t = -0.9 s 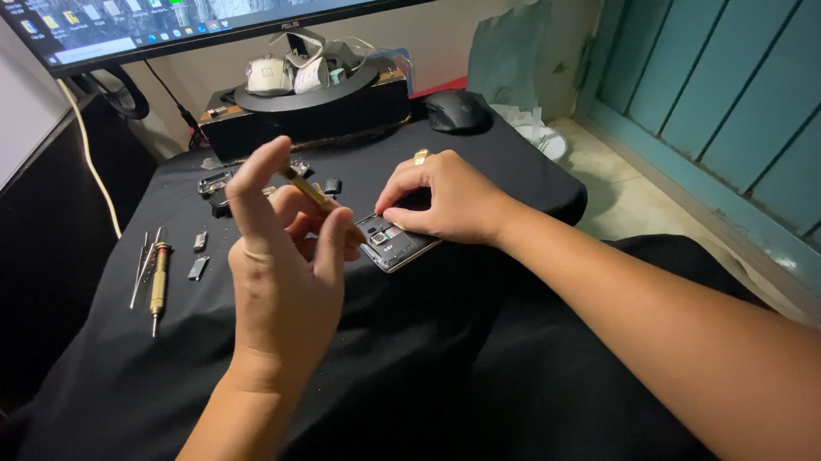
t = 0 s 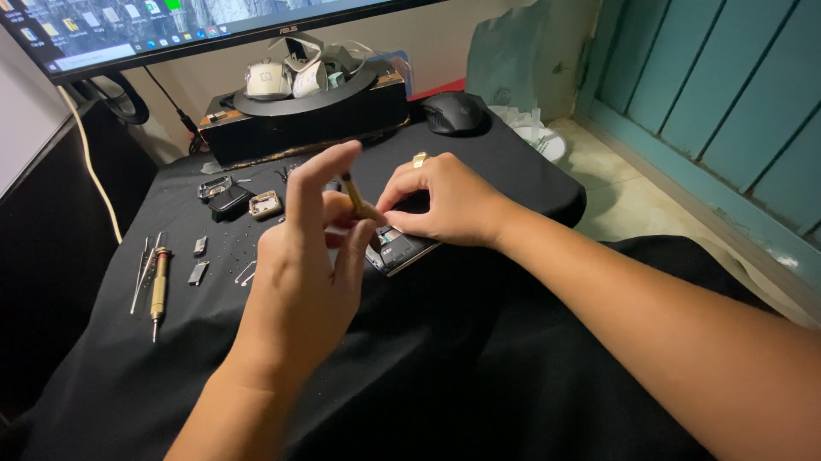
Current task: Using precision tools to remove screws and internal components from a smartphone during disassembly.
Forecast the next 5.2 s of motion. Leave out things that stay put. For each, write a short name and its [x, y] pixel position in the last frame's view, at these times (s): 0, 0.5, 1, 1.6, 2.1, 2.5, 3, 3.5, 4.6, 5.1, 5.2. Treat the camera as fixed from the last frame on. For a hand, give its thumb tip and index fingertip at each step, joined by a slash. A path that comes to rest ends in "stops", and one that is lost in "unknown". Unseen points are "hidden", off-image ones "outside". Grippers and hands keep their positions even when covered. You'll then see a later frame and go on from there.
gold precision screwdriver: [363, 214] [369, 212] [365, 212] [374, 213] [291, 196] [249, 205] [283, 189] [320, 189] [304, 182] [321, 183] [322, 183]
left hand: [366, 226]/[351, 154] [372, 218]/[370, 149] [370, 217]/[363, 151] [366, 220]/[372, 150] [300, 203]/[249, 149] [257, 203]/[209, 171] [291, 184]/[240, 159] [329, 185]/[283, 160] [308, 183]/[263, 137] [326, 187]/[291, 134] [329, 188]/[295, 134]

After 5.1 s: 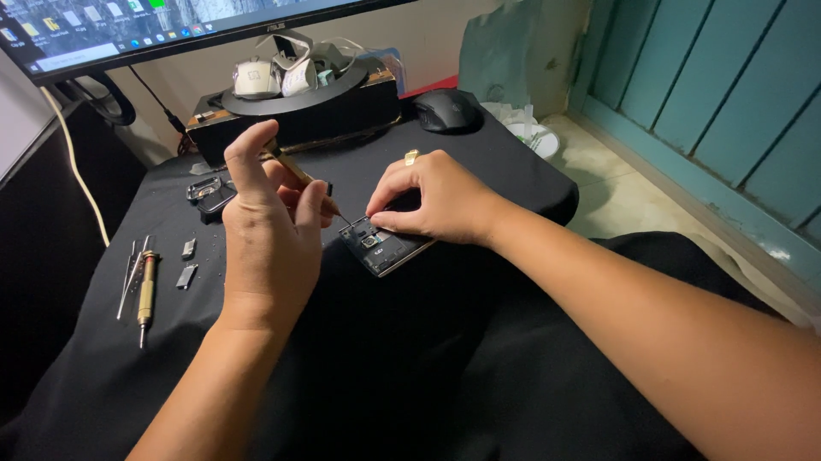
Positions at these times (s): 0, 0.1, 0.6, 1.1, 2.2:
gold precision screwdriver: [309, 184] [309, 184] [335, 170] [338, 171] [324, 177]
left hand: [315, 188]/[276, 135] [317, 189]/[280, 135] [329, 174]/[330, 116] [334, 174]/[339, 113] [329, 189]/[317, 119]

